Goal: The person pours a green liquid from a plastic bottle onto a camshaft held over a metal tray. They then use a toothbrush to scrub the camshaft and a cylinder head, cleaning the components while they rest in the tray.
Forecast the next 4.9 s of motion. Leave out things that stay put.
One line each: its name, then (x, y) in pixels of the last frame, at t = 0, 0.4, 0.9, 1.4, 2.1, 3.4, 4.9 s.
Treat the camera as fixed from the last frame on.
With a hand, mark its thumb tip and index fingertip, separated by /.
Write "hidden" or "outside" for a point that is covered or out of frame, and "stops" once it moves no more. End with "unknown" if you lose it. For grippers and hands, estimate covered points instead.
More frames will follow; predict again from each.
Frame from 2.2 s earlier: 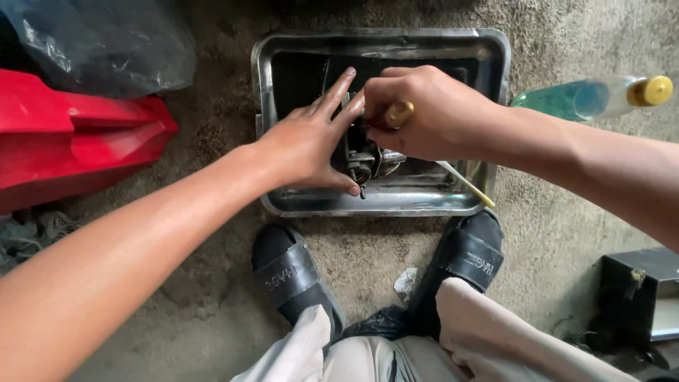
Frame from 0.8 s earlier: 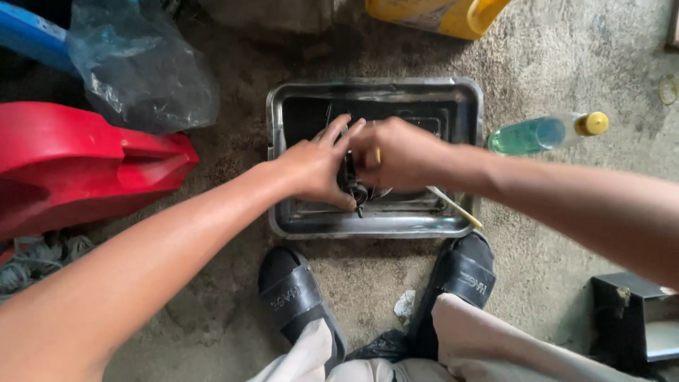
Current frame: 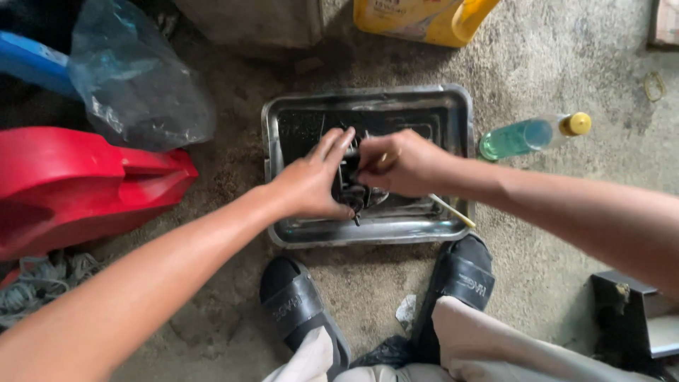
red paintbrush with gold-tipped handle and black bristles: (373, 166) (372, 143) (371, 151) (366, 153) (371, 153) (420, 133) (421, 151)
left hand: (347, 219)/(348, 128) (349, 223)/(351, 129) (349, 222)/(348, 129) (350, 223)/(348, 136) (350, 225)/(349, 136) (284, 208)/(274, 198) (322, 327)/(299, 340)
right hand: (362, 175)/(366, 165) (360, 171)/(363, 159) (365, 176)/(364, 161) (363, 176)/(362, 163) (364, 181)/(362, 167) (445, 122)/(439, 123) (427, 296)/(447, 307)

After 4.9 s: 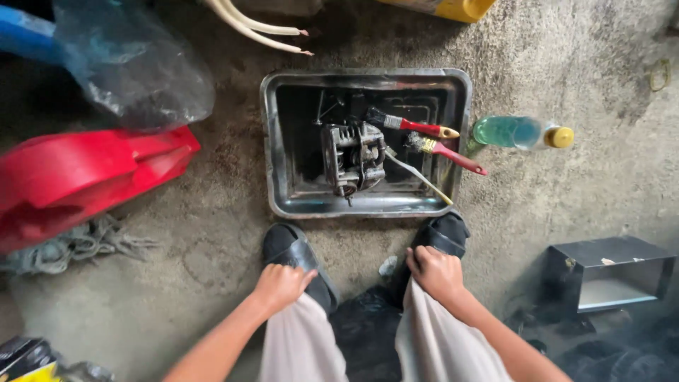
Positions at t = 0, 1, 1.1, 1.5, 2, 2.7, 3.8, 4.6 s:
red paintbrush with gold-tipped handle and black bristles: (413, 125) (413, 125) (413, 125) (413, 125) (413, 125) (405, 132) (368, 177) (370, 143)
left hand: (315, 275)/(295, 284) (261, 268)/(245, 258) (234, 256)/(215, 239) (317, 213)/(299, 166) (358, 208)/(331, 130) (351, 202)/(326, 134) (357, 204)/(320, 130) (358, 208)/(319, 130)
right hand: (406, 256)/(422, 266) (445, 186)/(453, 163) (451, 187)/(456, 170) (382, 168)/(389, 141) (380, 156)/(383, 138) (425, 144)/(423, 132) (354, 180)/(360, 170) (356, 157)/(359, 150)

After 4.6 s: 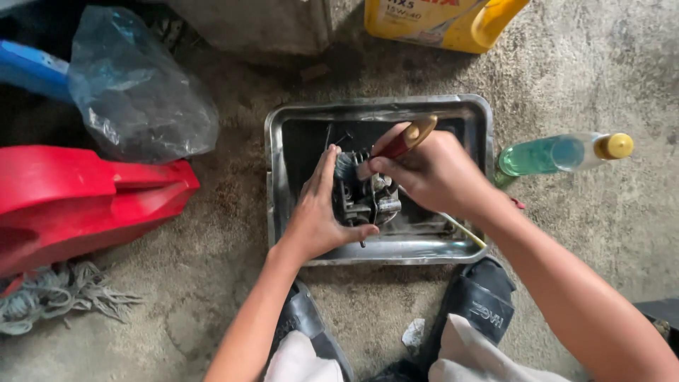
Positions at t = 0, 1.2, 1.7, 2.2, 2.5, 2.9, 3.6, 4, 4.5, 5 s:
red paintbrush with gold-tipped handle and black bristles: (390, 150) (382, 166) (367, 160) (364, 167) (387, 146) (435, 164) (441, 214) (436, 246) (399, 257) (392, 262)
left hand: (379, 235)/(330, 144) (374, 234)/(329, 145) (375, 233)/(329, 145) (375, 233)/(330, 146) (374, 233)/(328, 144) (373, 232)/(330, 143) (374, 221)/(324, 145) (353, 234)/(334, 147) (356, 228)/(336, 148) (356, 225)/(334, 147)
right hand: (375, 162)/(378, 154) (370, 178)/(374, 171) (355, 182)/(369, 170) (357, 184)/(370, 169) (375, 172)/(379, 161) (438, 158)/(432, 154) (439, 199)/(436, 205) (418, 247)/(428, 248) (384, 252)/(393, 248) (381, 274)/(379, 263)

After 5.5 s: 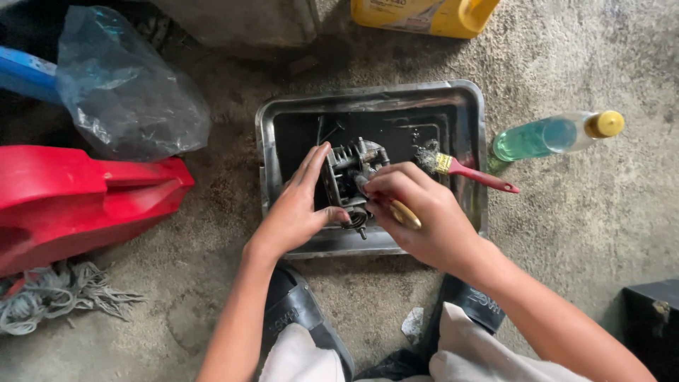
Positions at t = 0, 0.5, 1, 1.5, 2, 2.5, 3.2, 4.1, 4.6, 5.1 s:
red paintbrush with gold-tipped handle and black bristles: (385, 201) (372, 185) (376, 181) (371, 176) (375, 169) (379, 168) (392, 263) (391, 259) (412, 243) (428, 242)
left hand: (353, 220)/(325, 142) (352, 216)/(325, 141) (352, 216)/(325, 140) (350, 217)/(323, 139) (352, 218)/(323, 140) (351, 220)/(324, 138) (336, 227)/(322, 138) (312, 199)/(325, 140) (312, 197)/(323, 138) (335, 180)/(318, 141)
right hand: (368, 210)/(370, 190) (361, 190)/(360, 174) (365, 184)/(364, 168) (361, 188)/(361, 173) (362, 175)/(361, 167) (371, 176)/(370, 162) (381, 262)/(390, 253) (369, 262)/(371, 250) (391, 241)/(399, 231) (402, 237)/(407, 225)

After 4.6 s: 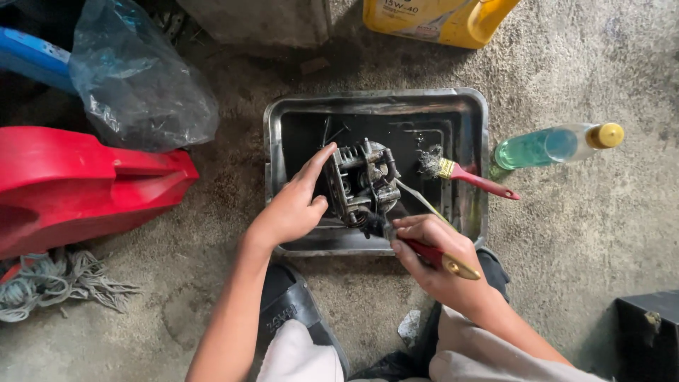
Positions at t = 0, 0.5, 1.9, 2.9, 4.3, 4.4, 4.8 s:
red paintbrush with gold-tipped handle and black bristles: (418, 246) (433, 245) (435, 214) (433, 232) (432, 229) (425, 223) (414, 226)
left hand: (319, 200)/(332, 143) (343, 184)/(327, 145) (364, 230)/(326, 144) (371, 219)/(366, 189) (356, 218)/(350, 137) (360, 223)/(350, 136) (357, 223)/(345, 130)
right hand: (397, 244)/(406, 234) (408, 240)/(414, 228) (416, 225)/(414, 211) (422, 231)/(419, 223) (416, 228)/(420, 226) (419, 218)/(423, 213) (404, 224)/(409, 219)

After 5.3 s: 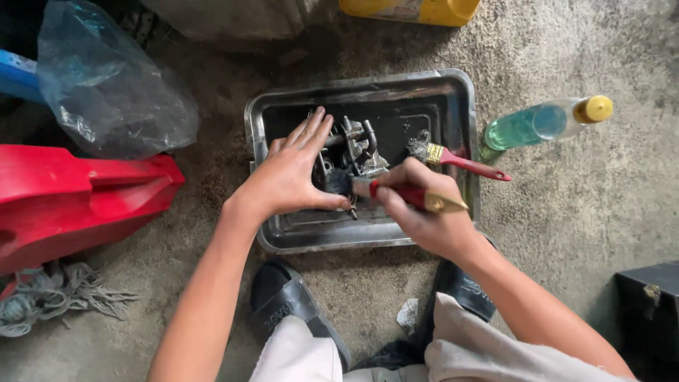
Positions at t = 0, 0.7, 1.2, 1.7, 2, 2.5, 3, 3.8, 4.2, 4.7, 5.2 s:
red paintbrush with gold-tipped handle and black bristles: (397, 193) (404, 196) (418, 211) (413, 205) (382, 215) (393, 198) (402, 208) (381, 190) (381, 225) (387, 225) (374, 210)
metal cylinder head: (349, 160) (354, 159) (343, 167) (320, 168) (321, 160) (331, 158) (338, 156) (311, 168) (310, 183) (305, 196) (293, 203)
left hand: (347, 211)/(327, 114) (351, 205)/(327, 118) (345, 200)/(323, 151) (297, 167)/(288, 151) (287, 150)/(285, 156) (309, 153)/(299, 161) (330, 150)/(310, 146) (282, 194)/(285, 191) (292, 222)/(286, 207) (313, 243)/(310, 241) (313, 248)/(309, 242)
right hand: (388, 192)/(389, 183) (395, 197)/(399, 186) (406, 212)/(407, 204) (399, 206)/(403, 197) (367, 217)/(372, 205) (378, 187)/(381, 186) (390, 198)/(400, 199) (359, 191)/(373, 188) (360, 224)/(375, 221) (369, 233)/(382, 226) (355, 225)/(365, 208)

